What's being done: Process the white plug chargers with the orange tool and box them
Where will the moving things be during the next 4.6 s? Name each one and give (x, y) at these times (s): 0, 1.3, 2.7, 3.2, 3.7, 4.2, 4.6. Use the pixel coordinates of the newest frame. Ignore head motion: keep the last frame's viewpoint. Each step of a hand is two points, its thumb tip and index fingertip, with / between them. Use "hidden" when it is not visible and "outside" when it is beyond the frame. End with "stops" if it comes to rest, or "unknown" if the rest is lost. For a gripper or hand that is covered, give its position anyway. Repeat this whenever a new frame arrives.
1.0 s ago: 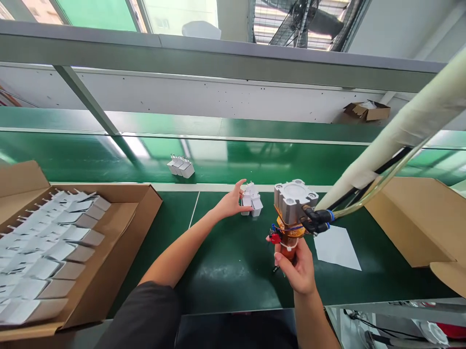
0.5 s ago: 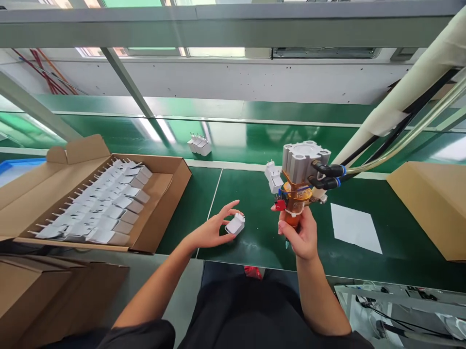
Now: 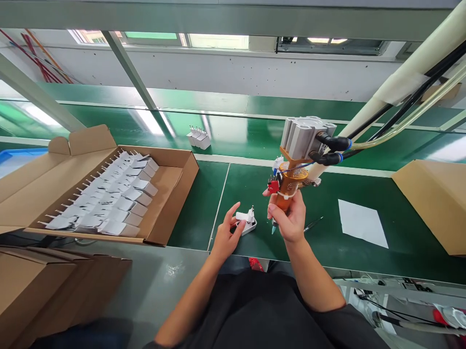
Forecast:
orange pneumatic dispensing tool: (293, 174) (275, 171) (288, 171) (296, 175) (303, 175) (333, 191) (331, 195)
white plug charger: (246, 222) (245, 234) (242, 223) (244, 222) (245, 220) (217, 177) (213, 180)
left hand: (244, 222)/(241, 205) (253, 238)/(250, 228) (249, 230)/(246, 217) (246, 225)/(251, 206) (244, 223)/(243, 210) (230, 176)/(212, 158) (287, 185)/(280, 161)
right hand: (267, 205)/(276, 197) (243, 200)/(252, 197) (258, 197)/(268, 191) (266, 197)/(278, 194) (277, 201)/(285, 195) (312, 213)/(317, 213) (312, 218)/(316, 215)

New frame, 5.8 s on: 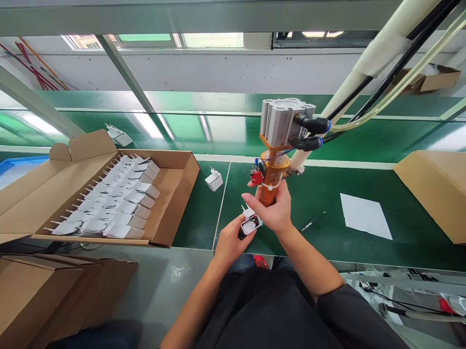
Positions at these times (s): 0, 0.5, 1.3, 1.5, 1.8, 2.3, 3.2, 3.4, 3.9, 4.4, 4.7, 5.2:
orange pneumatic dispensing tool: (275, 160) (273, 163) (268, 164) (271, 162) (274, 159) (292, 163) (306, 171) (315, 175) (323, 184) (316, 179) (314, 173) (285, 164)
white plug charger: (250, 224) (248, 231) (253, 234) (255, 233) (249, 225) (245, 220) (235, 202) (223, 183) stops
white plug charger: (282, 162) (282, 162) (282, 162) (282, 162) (282, 162) (282, 162) (282, 162) (282, 162) (282, 161) (248, 217) (245, 217) (252, 221)
left hand: (252, 230)/(248, 218) (252, 236)/(251, 225) (263, 233)/(256, 225) (266, 233)/(257, 226) (254, 230)/(249, 222) (245, 219)/(248, 207) (240, 203)/(233, 196) (227, 183)/(221, 174) (288, 170)/(279, 149) (248, 229)/(254, 208) (245, 222)/(240, 202) (256, 227)/(251, 217)
right hand: (243, 196)/(261, 187) (247, 195)/(257, 191) (236, 197)/(250, 195) (240, 197)/(251, 195) (248, 197)/(258, 190) (266, 192)/(274, 187) (283, 197)/(289, 191) (293, 199)/(297, 196) (303, 205)/(305, 202) (295, 204)/(300, 200) (290, 201)/(297, 197) (258, 199)/(271, 194)

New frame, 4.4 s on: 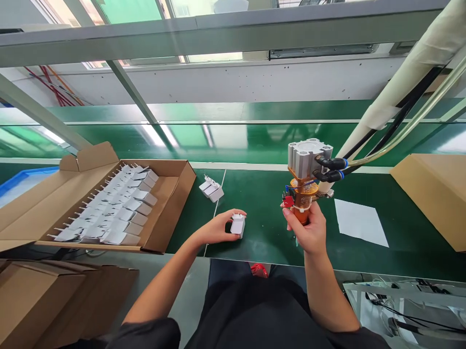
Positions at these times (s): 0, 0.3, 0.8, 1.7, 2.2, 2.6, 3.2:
orange pneumatic dispensing tool: (304, 186) (301, 181) (271, 173) (262, 174) (257, 173) (259, 174) (281, 173)
white plug charger: (237, 225) (235, 224) (244, 228) (243, 242) (248, 244) (251, 243) (243, 231)
left hand: (241, 236)/(248, 214) (238, 229)/(234, 209) (250, 234)/(246, 224) (250, 248)/(249, 238) (256, 247)/(255, 239) (261, 246)/(255, 237) (249, 228)/(250, 219)
right hand: (284, 211)/(290, 207) (279, 208)/(286, 205) (245, 207)/(259, 201) (238, 207)/(247, 207) (223, 211)/(238, 206) (227, 212)/(241, 206) (250, 204)/(263, 198)

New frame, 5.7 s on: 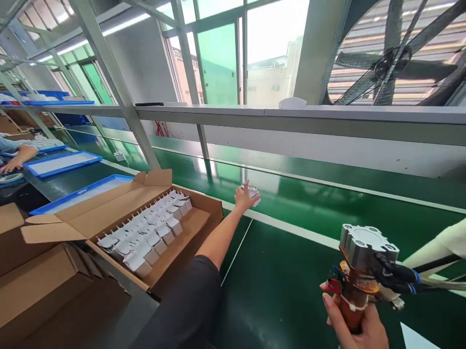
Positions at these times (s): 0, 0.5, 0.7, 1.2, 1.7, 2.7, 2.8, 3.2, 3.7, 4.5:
orange pneumatic dispensing tool: (358, 281) hidden hidden hidden hidden hidden hidden hidden hidden (369, 285)
white plug charger: (256, 198) (246, 196) stops
handful of open white chargers: hidden hidden hidden hidden hidden (1, 319) (1, 319) (10, 336) (58, 330) (256, 240)
left hand: (259, 195)/(247, 180) (248, 192)/(239, 174) (195, 191)/(195, 180) (147, 251)/(149, 240) (145, 261)/(156, 239) (170, 251)/(167, 234) (125, 272)/(128, 247) outside/(24, 316) (83, 337)/(88, 298) (251, 256)/(252, 231)

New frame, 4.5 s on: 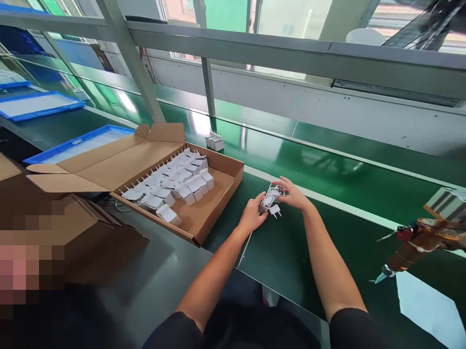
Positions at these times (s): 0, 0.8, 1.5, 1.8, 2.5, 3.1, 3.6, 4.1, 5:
orange pneumatic dispensing tool: (422, 238) (422, 238) (422, 238) (422, 238) (422, 238) (422, 238) (422, 238) (422, 238) (371, 212)
bunch of white plug chargers: (191, 191) (191, 191) (190, 189) (188, 189) (233, 173) (255, 192) (245, 196) (252, 191) (252, 191)
white plug charger: hidden hidden hidden hidden hidden hidden (254, 214) (263, 245) (273, 256)
left hand: (264, 214)/(266, 193) (276, 219)/(273, 199) (272, 219)/(270, 200) (272, 218)/(268, 201) (276, 219)/(273, 200) (274, 217)/(266, 202) (252, 224)/(256, 205) (263, 260)/(263, 225) (275, 260)/(272, 247)
right hand: (280, 199)/(271, 185) (184, 203)/(196, 167) (194, 197)/(189, 165) (184, 198)/(185, 165) (225, 174)/(228, 141) (251, 188)/(248, 179) (241, 191)/(240, 182) (464, 267)/outside (300, 228)/(321, 225)

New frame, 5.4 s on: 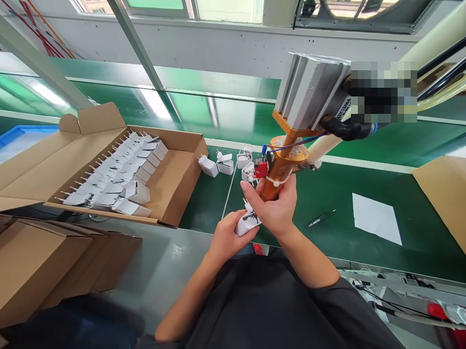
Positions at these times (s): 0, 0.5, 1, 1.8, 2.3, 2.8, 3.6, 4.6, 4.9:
orange pneumatic dispensing tool: (290, 150) (290, 148) (289, 148) (282, 145) (332, 151) (338, 154) (339, 152) (340, 153) (327, 151)
white plug charger: (248, 223) (249, 222) (251, 222) (254, 214) (246, 209) (248, 209) (262, 201) (284, 175) (284, 175)
white plug charger: (248, 173) (248, 173) (248, 173) (248, 173) (248, 173) (248, 173) (248, 173) (247, 190) (250, 201)
left hand: (254, 227)/(251, 216) (256, 228)/(253, 215) (256, 228)/(254, 216) (262, 219)/(255, 213) (253, 218)/(247, 204) (245, 212)/(252, 194) (260, 204)/(257, 193) (241, 200)/(241, 192) (252, 212)/(250, 196)
right hand: (244, 184)/(265, 183) (251, 184)/(266, 179) (244, 186)/(265, 179) (252, 189)/(265, 178) (295, 175)/(310, 171) (303, 179)/(312, 175) (305, 177)/(309, 178) (306, 177)/(312, 177) (284, 181)/(298, 180)

